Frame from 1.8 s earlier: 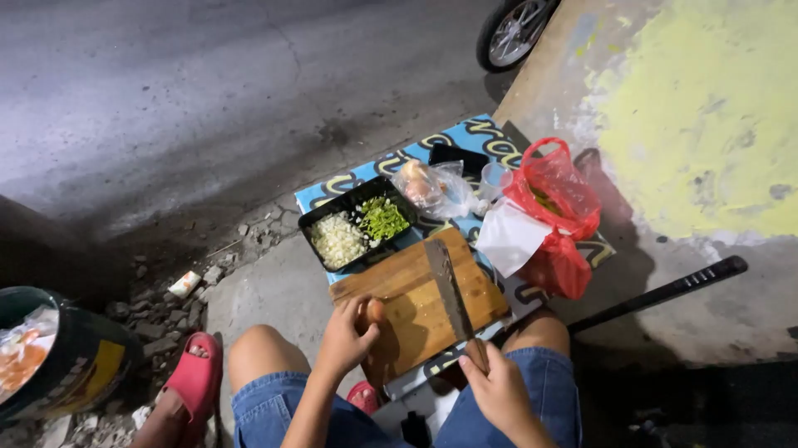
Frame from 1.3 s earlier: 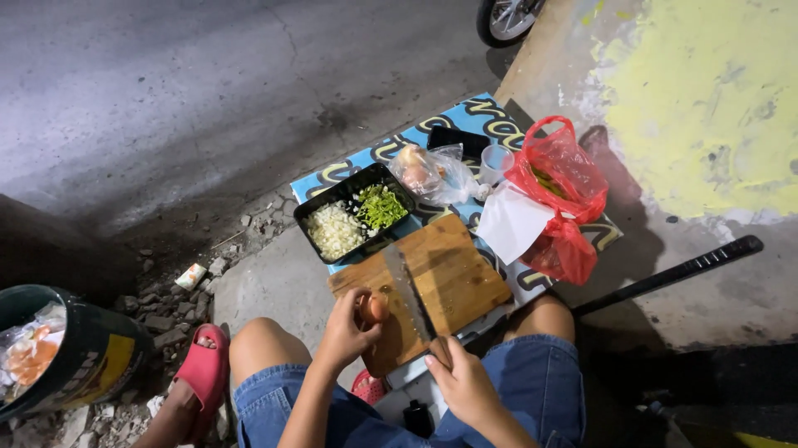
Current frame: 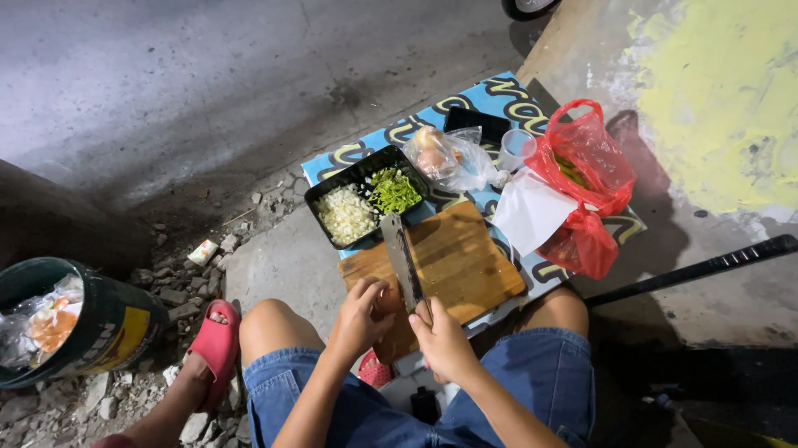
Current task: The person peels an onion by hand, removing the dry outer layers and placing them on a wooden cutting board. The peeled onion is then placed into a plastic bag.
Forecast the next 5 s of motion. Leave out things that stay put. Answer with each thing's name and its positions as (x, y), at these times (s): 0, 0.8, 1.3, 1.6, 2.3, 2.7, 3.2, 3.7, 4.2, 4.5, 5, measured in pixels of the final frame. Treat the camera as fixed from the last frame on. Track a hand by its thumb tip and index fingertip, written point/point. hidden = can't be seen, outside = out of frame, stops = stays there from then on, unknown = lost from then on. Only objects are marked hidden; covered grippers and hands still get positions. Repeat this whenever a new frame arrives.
yellow onion: (387, 299) (385, 299) (386, 300) (388, 301) (387, 304) (382, 302) (384, 304) (397, 319) (399, 321) (397, 324) (391, 314)
cleaver with wooden handle: (404, 268) (407, 266) (406, 268) (403, 268) (401, 271) (423, 271) (439, 263) stops
left hand: (389, 313)/(388, 285) (390, 316)/(387, 284) (389, 317)/(386, 286) (392, 316)/(387, 286) (390, 323)/(388, 289) (384, 320)/(377, 284) (394, 324)/(380, 283) (406, 342)/(390, 302) (410, 348)/(392, 303) (402, 352)/(387, 305) (403, 339)/(380, 295)
right hand: (412, 315)/(427, 325) (415, 314)/(424, 322) (412, 317)/(419, 320) (410, 317)/(419, 320) (408, 323)/(418, 325) (429, 317)/(432, 325) (453, 303)/(467, 293) (412, 308)/(414, 304) (416, 307)/(416, 307) (417, 307)/(417, 311) (422, 296)/(421, 301)

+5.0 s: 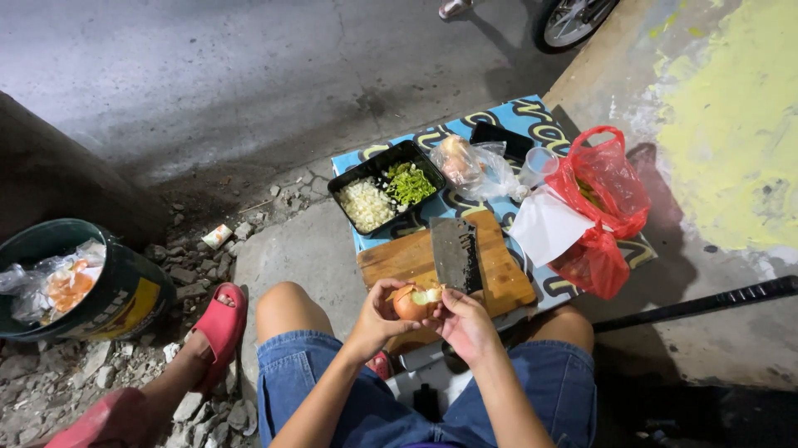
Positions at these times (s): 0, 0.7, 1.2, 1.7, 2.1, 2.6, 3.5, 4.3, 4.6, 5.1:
yellow onion: (410, 304) (410, 301) (412, 304) (406, 304) (400, 305) (394, 299) stops
left hand: (420, 328)/(402, 285) (415, 322)/(400, 285) (415, 323)/(406, 285) (411, 322)/(407, 279) (393, 293)/(398, 284) (381, 291)/(390, 279) (399, 292)/(401, 282) (392, 289)/(395, 280) (392, 290)/(396, 281) (389, 290)/(387, 276)
right hand: (442, 290)/(440, 295) (430, 291)/(427, 298) (434, 291)/(430, 299) (433, 289)/(428, 292) (429, 291)/(425, 292) (428, 297)/(434, 283) (412, 296)/(409, 296) (427, 299)/(423, 296) (426, 297)/(423, 294) (430, 294)/(429, 290)

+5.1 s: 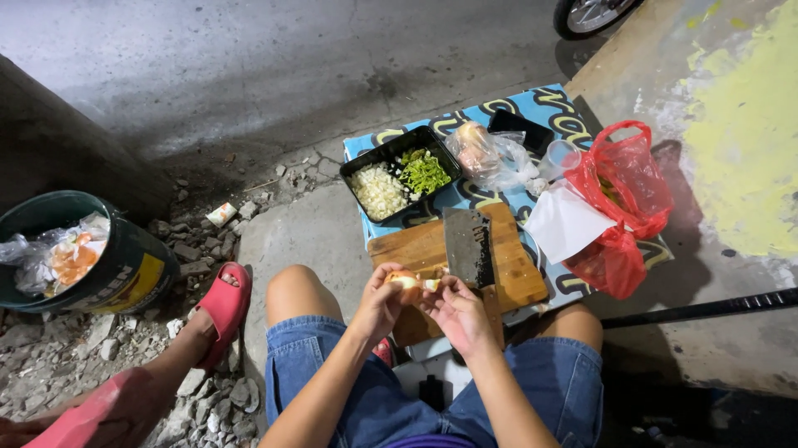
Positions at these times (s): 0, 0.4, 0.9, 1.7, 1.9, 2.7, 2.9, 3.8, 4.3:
yellow onion: (403, 286) (386, 276) (379, 265) (395, 278) (395, 279) (359, 260) (378, 266) (410, 288) (419, 286)
cleaver with wooden handle: (469, 253) (469, 253) (469, 253) (471, 254) (473, 253) (433, 300) (473, 274) (477, 273) (440, 271)
small onion skin scraps: (431, 285) (439, 283) (429, 294) (475, 284) stops
left hand: (401, 281)/(400, 267) (379, 271)/(381, 256) (371, 260)/(387, 253) (413, 291)/(392, 258) (413, 293)/(390, 259) (372, 266)/(346, 254) (395, 275)/(369, 258) (426, 305)/(408, 273) (431, 300)/(414, 272)
right hand: (443, 286)/(443, 282) (457, 285)/(459, 283) (441, 305)/(438, 302) (475, 309)/(500, 301) (476, 310)/(492, 306) (452, 350)/(462, 338) (484, 329)/(498, 318) (479, 335)/(490, 325) (447, 333)/(460, 311)

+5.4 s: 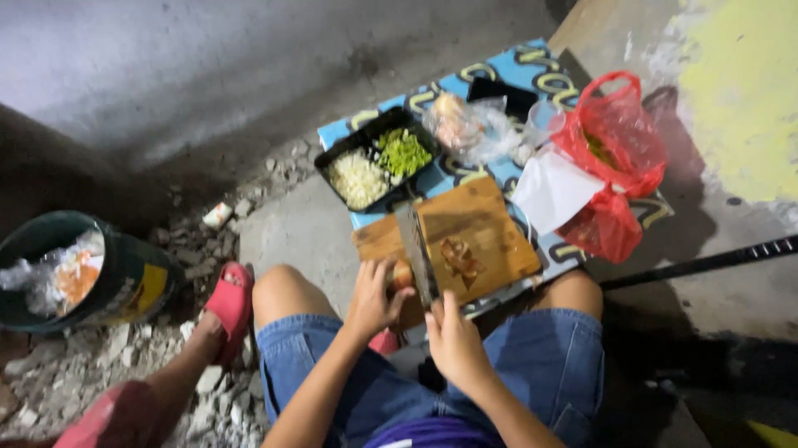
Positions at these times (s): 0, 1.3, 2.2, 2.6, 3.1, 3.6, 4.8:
yellow onion: (399, 275) (396, 277) (397, 277) (393, 270) (390, 263) (392, 265) (402, 292)
cleaver with wooden handle: (418, 261) (417, 262) (414, 263) (408, 257) (405, 251) (407, 247) hidden
left hand: (413, 288)/(396, 262) (410, 292)/(394, 262) (410, 290)/(395, 263) (404, 277)/(392, 261) (394, 264)/(387, 254) (396, 259)/(392, 253) (414, 300)/(400, 271)
right hand: (428, 316)/(441, 295) (429, 316)/(440, 293) (425, 320)/(435, 299) (419, 314)/(429, 294) (417, 308)/(426, 287) (417, 302)/(426, 283) unknown

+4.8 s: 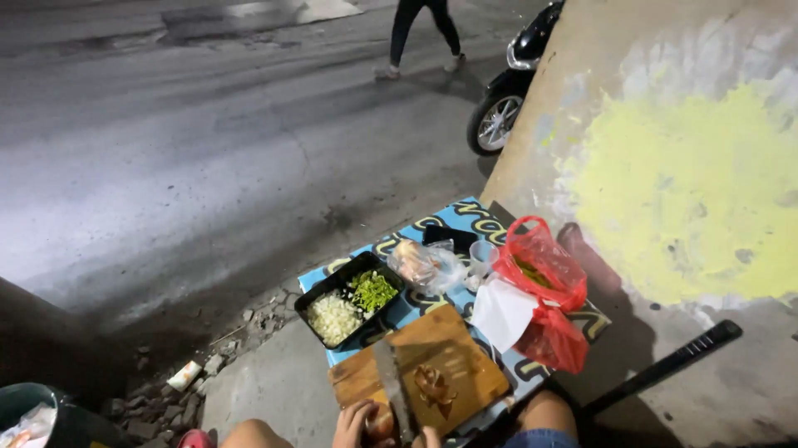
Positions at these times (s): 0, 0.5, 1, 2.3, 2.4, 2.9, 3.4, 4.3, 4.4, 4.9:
yellow onion: (379, 423) (365, 411) (365, 406) (381, 415) (376, 414) (377, 409) (404, 419) (420, 430) (420, 430) (423, 437)
cleaver with wooden handle: hidden (422, 376) (472, 350) (466, 353) stops
left hand: (392, 431)/(376, 400) (375, 427)/(356, 397) (374, 427)/(355, 390) (392, 437)/(374, 396) (390, 433)/(370, 394) (388, 425)/(367, 393) outside/(385, 407) outside/(407, 436) (407, 445)/(405, 437) (384, 417)/(383, 423)

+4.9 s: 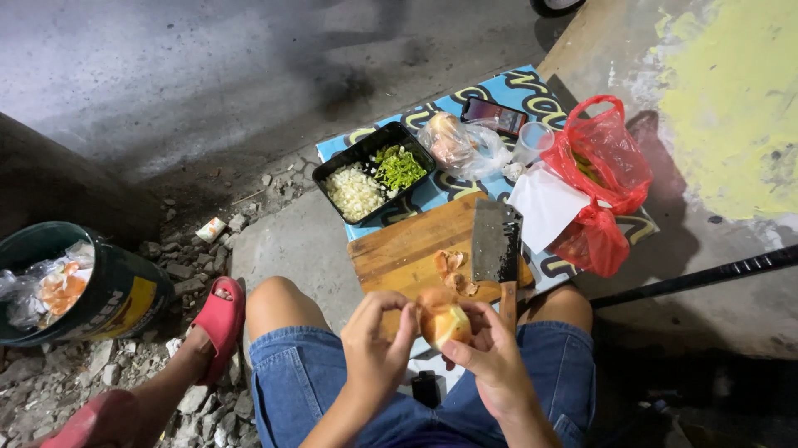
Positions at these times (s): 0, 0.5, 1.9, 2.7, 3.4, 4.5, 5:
yellow onion: (445, 326) (438, 316) (473, 285) (452, 327) (463, 336) (468, 346) (474, 348)
large piece of onion skin: (433, 299) (433, 279) (431, 261) (417, 261) stops
left hand: (410, 305)/(408, 311) (418, 269)/(416, 276) (433, 282)/(426, 247) (443, 341)/(436, 311) (449, 353)/(441, 343) (449, 374)/(441, 355) (448, 374)/(445, 360)
right hand: (445, 345)/(455, 306) (434, 325)/(444, 300) (459, 302)/(487, 270) (473, 342)/(464, 315) (470, 356)/(481, 327) (453, 381)/(498, 352) (456, 378)/(497, 360)

